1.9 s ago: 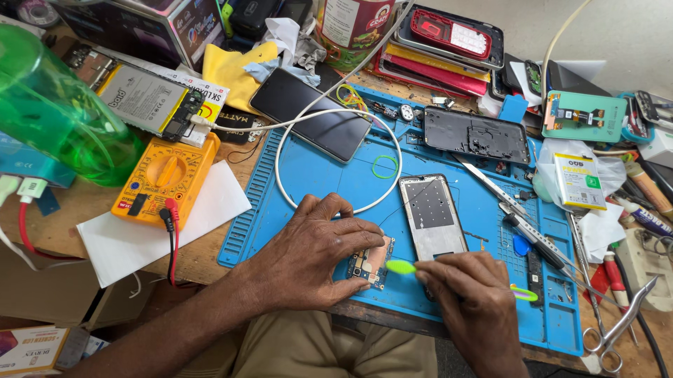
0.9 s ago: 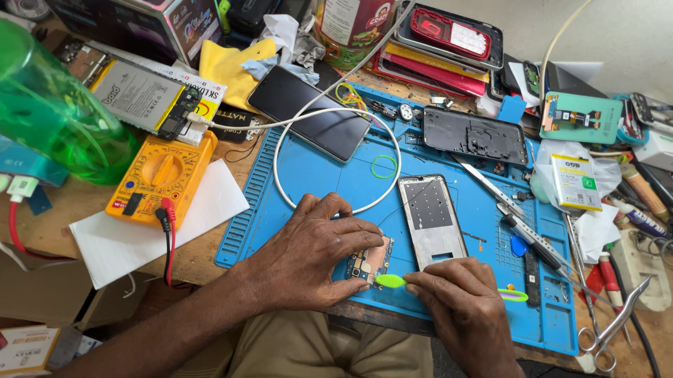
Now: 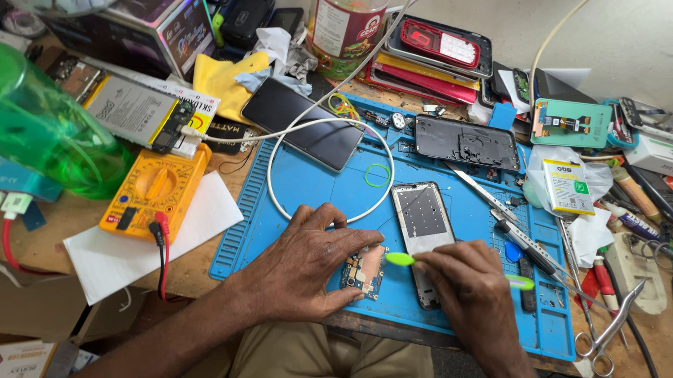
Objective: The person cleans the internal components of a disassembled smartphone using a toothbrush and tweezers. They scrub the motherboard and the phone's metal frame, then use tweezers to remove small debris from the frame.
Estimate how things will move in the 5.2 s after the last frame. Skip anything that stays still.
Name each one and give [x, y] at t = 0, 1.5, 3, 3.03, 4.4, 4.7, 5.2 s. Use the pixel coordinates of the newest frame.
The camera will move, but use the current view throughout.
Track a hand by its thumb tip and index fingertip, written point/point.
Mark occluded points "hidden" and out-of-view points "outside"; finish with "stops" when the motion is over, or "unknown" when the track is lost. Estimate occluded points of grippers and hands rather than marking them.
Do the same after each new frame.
green and purple toothbrush: [460, 271] [411, 314] [530, 369] [529, 369] [498, 341] [499, 330] [491, 335]
metal phone frame: [426, 236] [426, 236] [470, 256] [472, 257] [433, 290] stops
small phone motherboard: [364, 271] [369, 270] [353, 237] stops
left hand: [354, 300]/[380, 241] [372, 297]/[362, 256] [432, 269]/[473, 260] [437, 269]/[474, 260] [430, 329]/[443, 260] [428, 329]/[436, 260] [425, 326]/[434, 260]
right hand: [421, 274]/[420, 259] [395, 297]/[393, 271] [534, 349]/[541, 327] [531, 352]/[539, 330] [480, 331]/[476, 294] [477, 320]/[474, 287] [467, 322]/[463, 287]

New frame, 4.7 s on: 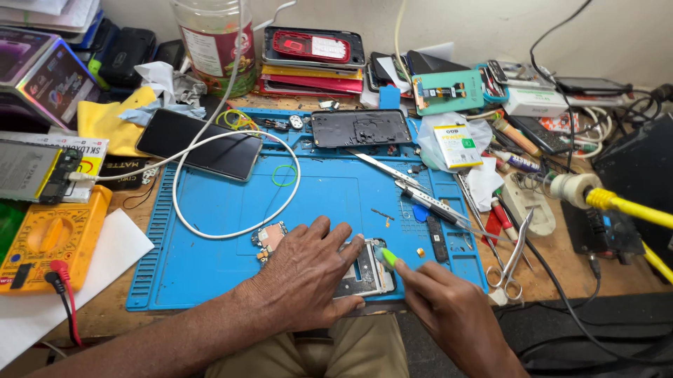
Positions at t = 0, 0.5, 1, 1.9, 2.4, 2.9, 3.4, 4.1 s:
green and purple toothbrush: [421, 291] [411, 294] [403, 284] [404, 289] [453, 306] [436, 300] [419, 296] [419, 298]
right hand: [403, 288]/[393, 258] [393, 292]/[382, 260] [393, 288]/[385, 258] [395, 288]/[387, 261] [442, 282]/[438, 255] [417, 287]/[412, 258] [404, 291]/[397, 261] [407, 297]/[397, 267]

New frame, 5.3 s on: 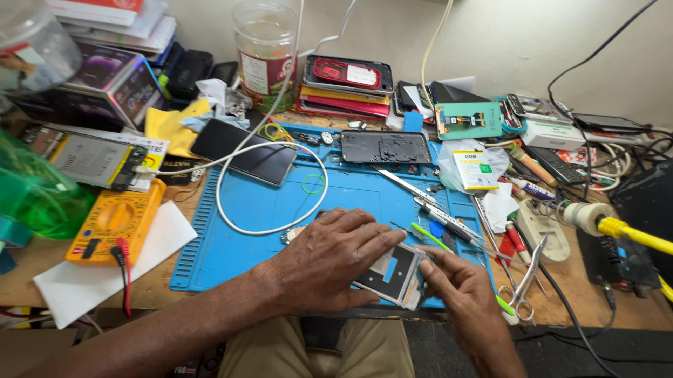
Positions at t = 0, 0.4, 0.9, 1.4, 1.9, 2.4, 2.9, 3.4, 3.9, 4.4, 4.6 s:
metal phone frame: [381, 270] [374, 280] [370, 300] [334, 242] [284, 215] [314, 224] [323, 230] [321, 243] stops
long steel tweezers: [406, 187] [406, 187] [406, 187] [406, 187] [406, 187] [429, 176] [409, 311] [408, 312] [405, 312] [394, 317] [397, 315]
left hand: [376, 299]/[399, 229] [319, 239]/[336, 232] [327, 250]/[340, 250] [282, 258]/[283, 211] [283, 257]/[270, 214] [323, 254]/[314, 217] [337, 257]/[321, 216] [330, 256]/[330, 226] [338, 255]/[340, 228] stops
right hand: [423, 265]/[409, 253] [426, 312]/[415, 296] [410, 340]/[400, 327] [469, 270]/[467, 254] [454, 209]/[451, 198] [450, 198]/[437, 179] [375, 287]/[380, 268] [371, 283]/[377, 265] [369, 283]/[377, 266] stops

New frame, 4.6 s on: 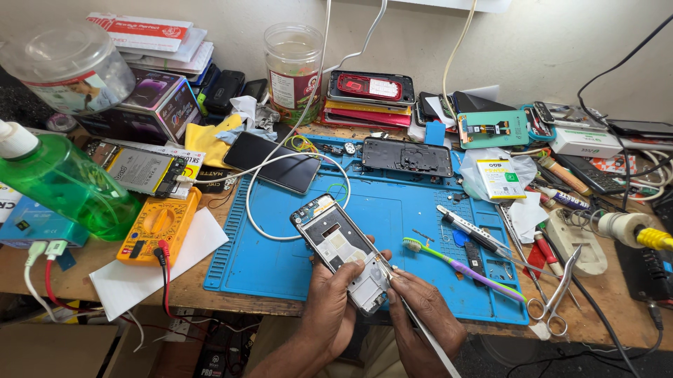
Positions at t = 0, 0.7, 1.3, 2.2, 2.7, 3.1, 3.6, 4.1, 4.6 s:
left hand: [358, 263]/[358, 237] [358, 261]/[359, 239] [348, 257]/[370, 241] [345, 257]/[371, 243] [347, 261]/[370, 242] [351, 263]/[372, 244] stops

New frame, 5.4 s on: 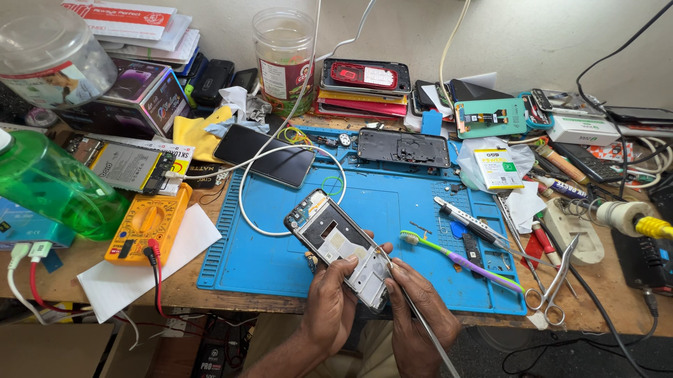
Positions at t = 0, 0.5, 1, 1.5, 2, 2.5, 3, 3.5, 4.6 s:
metal phone frame: [340, 250] [345, 249] [348, 246] [351, 244] stops
long steel tweezers: [420, 317] [471, 308] [410, 291] [428, 286] [460, 313] [438, 332] [449, 333] [431, 329] [420, 329]
left hand: [348, 258]/[370, 236] [353, 258]/[368, 232] [360, 261]/[364, 230] [359, 253]/[362, 234] [355, 253]/[340, 214] [356, 249]/[344, 212] [357, 250]/[345, 215] [357, 249]/[350, 218] [357, 247]/[350, 222]
right hand: [388, 283]/[395, 267] [435, 273]/[440, 254] [386, 264]/[396, 250] [405, 255]/[407, 258] [440, 280]/[436, 254] [423, 319]/[424, 294] [436, 309]/[427, 290] [421, 312]/[418, 294] [408, 308]/[409, 291]

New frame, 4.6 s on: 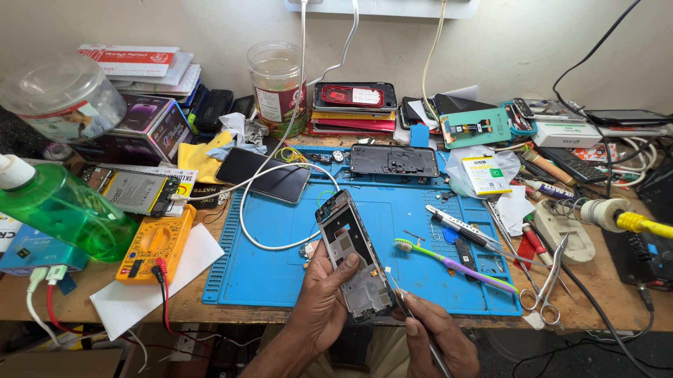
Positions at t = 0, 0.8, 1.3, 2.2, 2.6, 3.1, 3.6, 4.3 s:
right hand: [411, 314]/[411, 297] [405, 300]/[404, 289] [404, 302]/[404, 293] [411, 294]/[408, 283] [408, 291]/[406, 281] [404, 290]/[400, 281] [419, 293]/[412, 283] [421, 293]/[416, 284]

